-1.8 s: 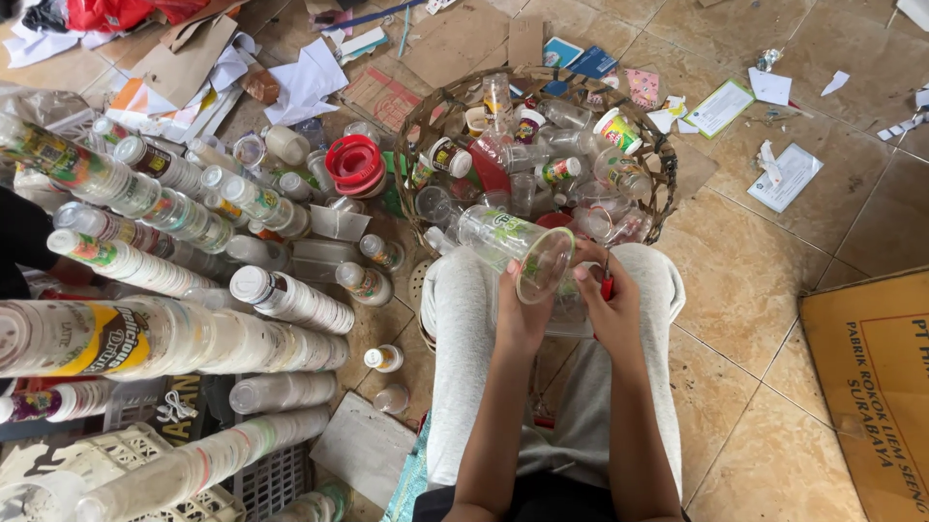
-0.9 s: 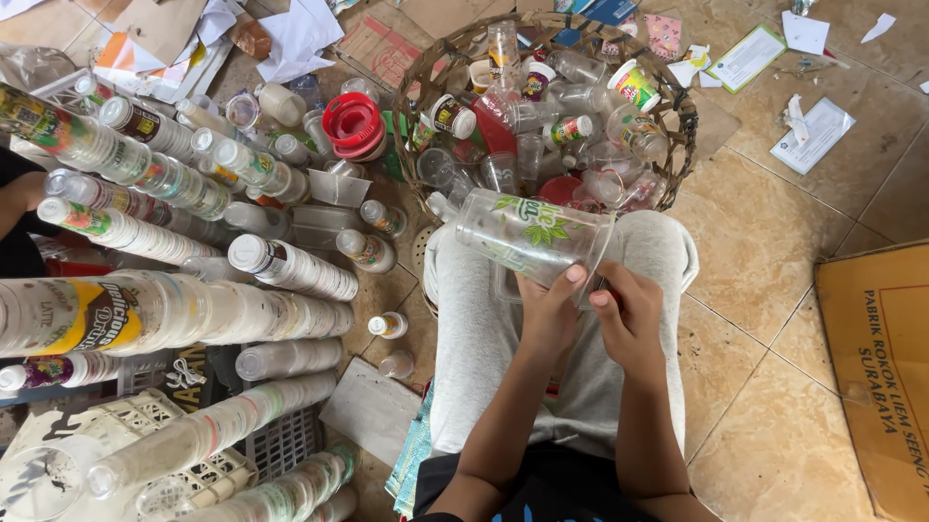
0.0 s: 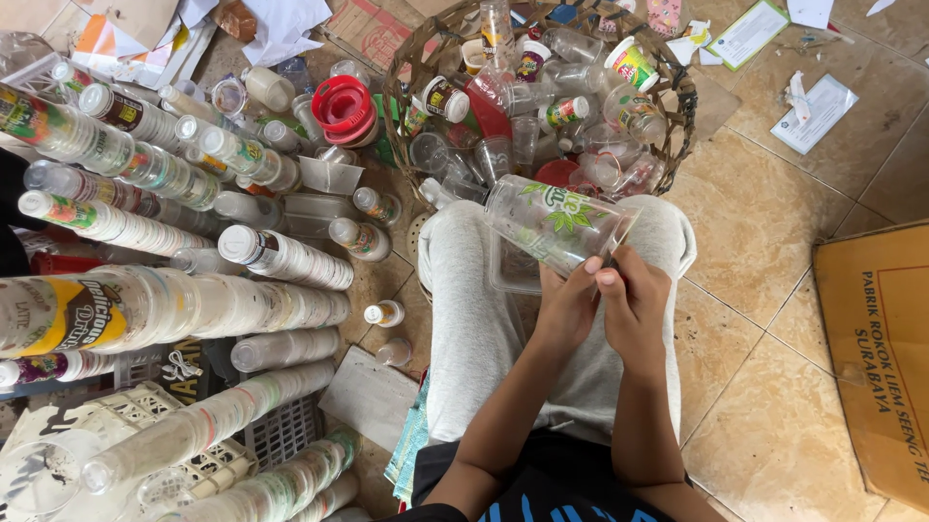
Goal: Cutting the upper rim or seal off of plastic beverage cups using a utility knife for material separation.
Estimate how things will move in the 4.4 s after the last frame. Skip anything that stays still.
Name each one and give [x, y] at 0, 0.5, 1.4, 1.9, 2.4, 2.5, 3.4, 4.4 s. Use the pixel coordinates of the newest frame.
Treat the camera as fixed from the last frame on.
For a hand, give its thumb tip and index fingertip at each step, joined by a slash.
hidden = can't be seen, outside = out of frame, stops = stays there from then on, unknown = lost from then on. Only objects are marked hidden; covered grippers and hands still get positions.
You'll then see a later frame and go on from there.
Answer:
clear plastic cup with green tea logo: [559, 226] [557, 230] [547, 234] [552, 228] [533, 235] [528, 236] [483, 214] [478, 222]
red utility knife: [609, 278] [601, 279] hidden hidden [631, 275] [630, 273] [614, 257] [613, 253]
left hand: [600, 262]/[579, 222] [590, 258]/[584, 216] [588, 260]/[578, 220] [597, 263]/[576, 212] [597, 276]/[550, 220] [593, 274]/[548, 219] [531, 238]/[481, 209] [511, 214]/[501, 204]
right hand: [607, 268]/[602, 278] [584, 286]/[594, 285] [596, 265]/[599, 276] [613, 260]/[597, 273] [613, 251]/[614, 253] [619, 237]/[612, 259] [615, 219]/[634, 175] [626, 221]/[608, 206]

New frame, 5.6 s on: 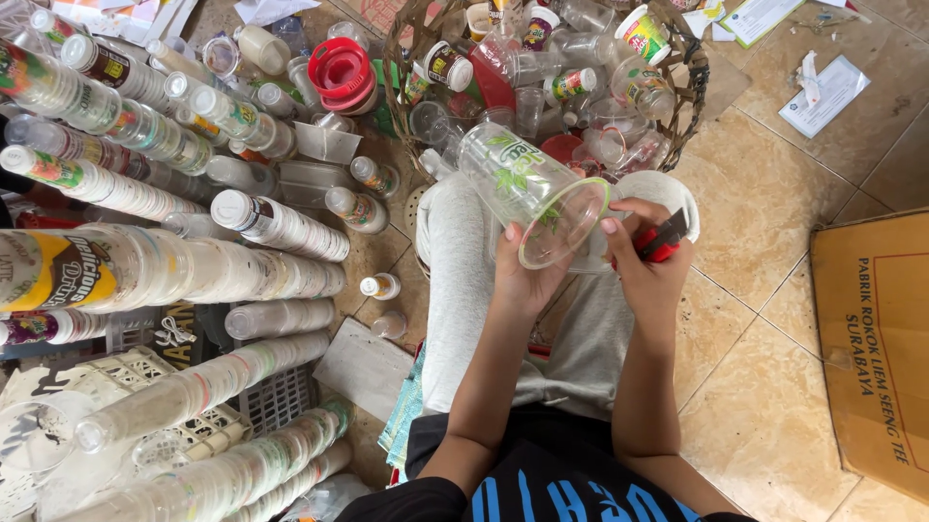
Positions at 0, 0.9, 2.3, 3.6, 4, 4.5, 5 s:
clear plastic cup with green tea logo: [534, 191] [539, 183] [520, 187] [550, 196] [554, 194] [546, 192] [537, 191]
red utility knife: [650, 244] [654, 241] [604, 247] [630, 244] [642, 239] [632, 243] [627, 230]
left hand: [504, 222]/[556, 178] [504, 219]/[572, 172] [474, 213]/[525, 185] [512, 197]/[550, 179] [519, 191]/[568, 179] [522, 190]/[572, 178] [522, 199]/[566, 182]
right hand: [606, 222]/[615, 206] [608, 220]/[616, 211] [569, 243]/[582, 232] [600, 241]/[607, 228] [611, 236]/[618, 221] [603, 242]/[611, 231] [597, 227]/[605, 212]

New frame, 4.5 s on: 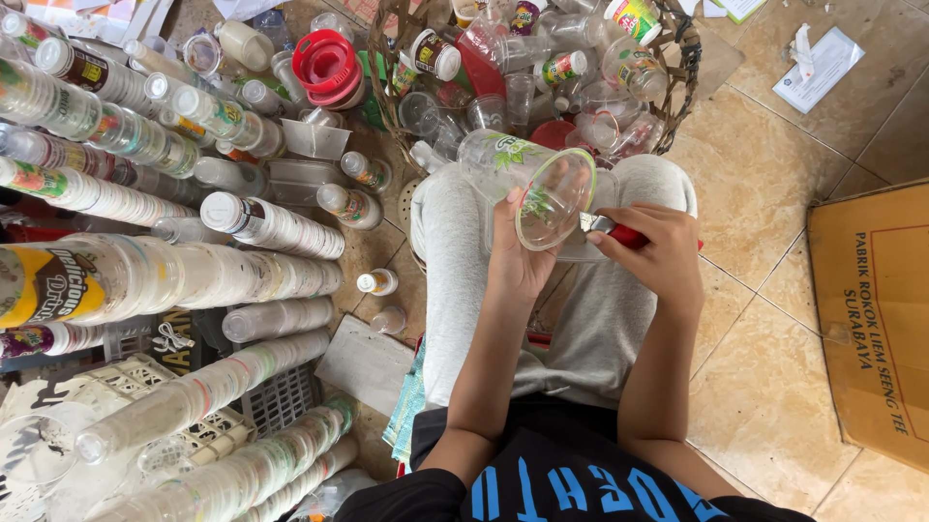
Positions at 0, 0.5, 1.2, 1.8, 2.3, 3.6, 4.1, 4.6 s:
clear plastic cup with green tea logo: [531, 184] [523, 183] [531, 185] [529, 189] [510, 179] [551, 189] [537, 184] [536, 188]
red utility knife: [620, 232] [614, 219] [622, 219] [618, 214] [595, 230] [638, 217] [615, 229] [608, 229]
left hand: [507, 183]/[557, 169] [507, 192]/[552, 173] [520, 187]/[562, 179] [513, 187]/[552, 189] [473, 170]/[531, 173] [522, 174]/[560, 181] [507, 169]/[550, 175] [499, 161]/[548, 175]
right hand: [591, 232]/[599, 220] [584, 217]/[592, 202] [592, 210]/[602, 197] [585, 206]/[596, 194] [568, 232]/[580, 220] [607, 214]/[616, 201] [587, 228]/[597, 220] [576, 227]/[586, 217]

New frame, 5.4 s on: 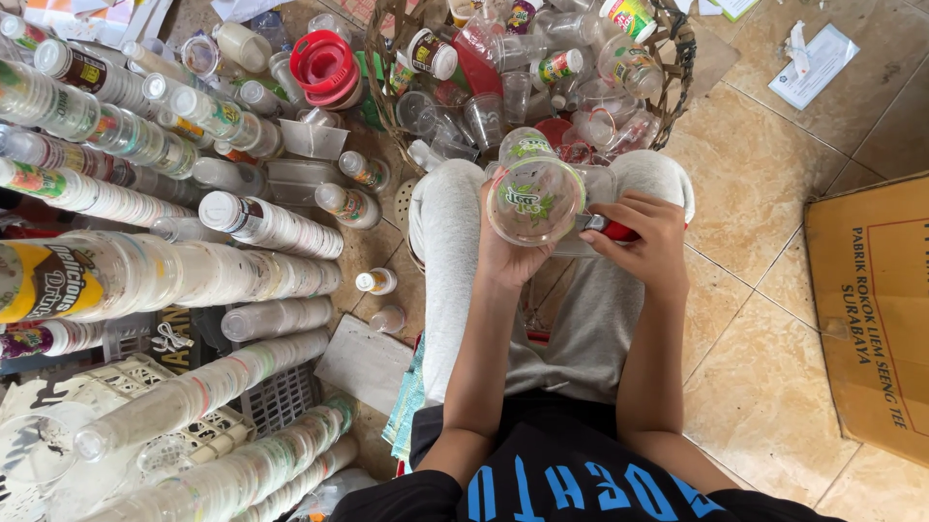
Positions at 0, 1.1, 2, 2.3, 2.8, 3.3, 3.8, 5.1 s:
clear plastic cup with green tea logo: [533, 190] [534, 182] [535, 184] [530, 185] [534, 186] [498, 183] [501, 184] [502, 192]
red utility knife: [611, 228] [630, 222] [616, 222] [620, 224] [650, 223] [624, 214] [625, 225] [601, 236]
left hand: [497, 168]/[542, 181] [506, 172]/[550, 177] [498, 181]/[545, 182] [495, 183]/[545, 185] [505, 185]/[551, 187] [467, 176]/[521, 174] [456, 174]/[521, 164] [459, 197]/[509, 173]
right hand: [583, 227]/[590, 215] [586, 209]/[595, 203] [599, 204]/[592, 213] [602, 200]/[595, 215] [636, 189]/[623, 203] [576, 205]/[589, 203] [587, 200]/[585, 198] [576, 230]/[580, 201]

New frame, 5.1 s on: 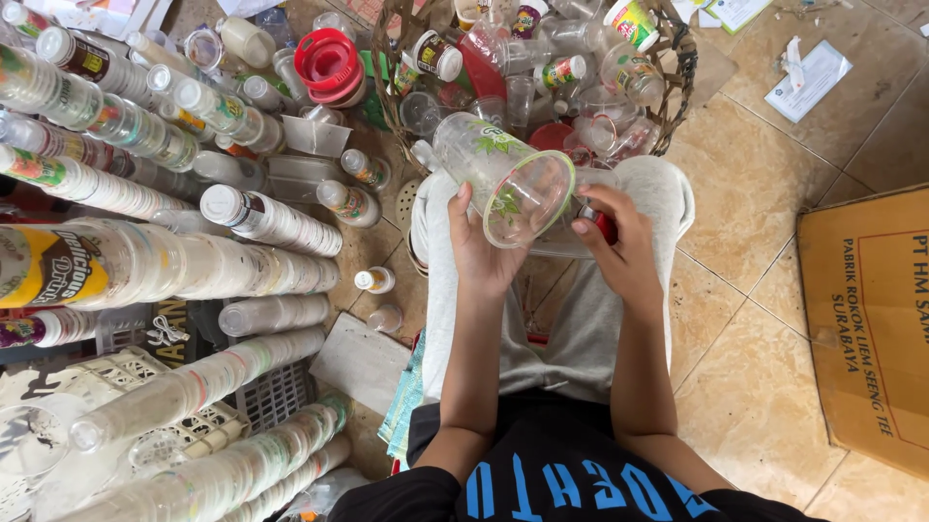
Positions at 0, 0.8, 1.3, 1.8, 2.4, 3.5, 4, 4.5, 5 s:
clear plastic cup with green tea logo: [505, 178] [504, 176] [510, 175] [512, 175] [520, 178] [493, 169] [496, 162] [504, 135] [534, 130]
left hand: [463, 181]/[513, 160] [454, 176]/[508, 158] [456, 173]/[514, 156] [460, 171]/[520, 157] [468, 173]/[528, 159] [452, 172]/[502, 146] [459, 175]/[504, 132] [449, 183]/[441, 129] [496, 188]/[488, 138]
right hand: [577, 218]/[582, 189] [574, 224]/[577, 189] [577, 220]/[573, 194] [570, 227]/[576, 192] [584, 228]/[580, 211] [563, 219]/[573, 185] [565, 202]/[575, 198] [551, 202]/[555, 200] [575, 198]/[574, 198]

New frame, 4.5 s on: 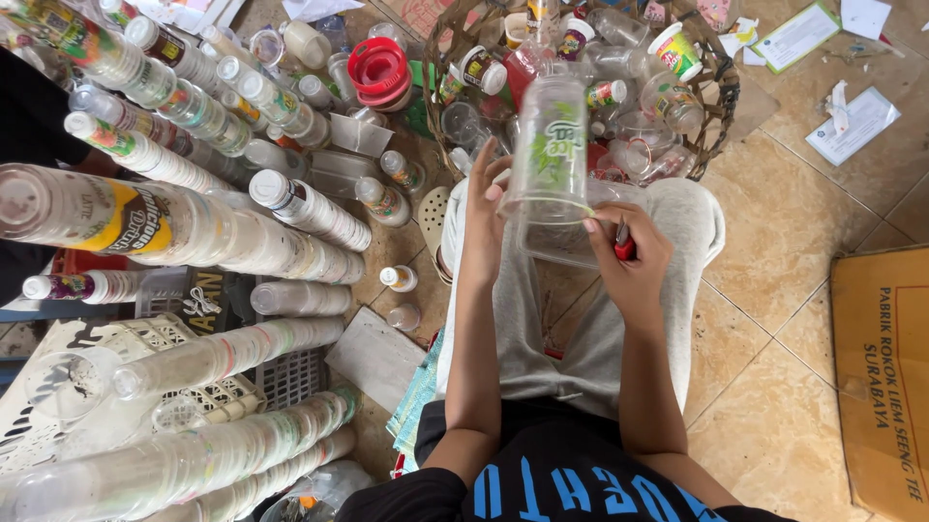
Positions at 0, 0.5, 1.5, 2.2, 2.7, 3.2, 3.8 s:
clear plastic cup with green tea logo: [550, 149] [580, 147] [601, 164] [604, 155] [601, 148] [608, 150] [605, 171]
red utility knife: [623, 242] [637, 253] [649, 245] [627, 237] [631, 246] [675, 237] [638, 249]
left hand: [496, 187]/[490, 139] [538, 198]/[534, 152] [564, 201]/[556, 198] [580, 208]/[560, 212] [589, 214]/[557, 224] [578, 209]/[547, 228] [590, 209]/[563, 217]
right hand: [589, 218]/[593, 215] [613, 217]/[612, 215] [633, 214]/[635, 215] [625, 229]/[622, 260] [610, 230]/[623, 253] [656, 217]/[659, 236] [613, 235]/[628, 245]

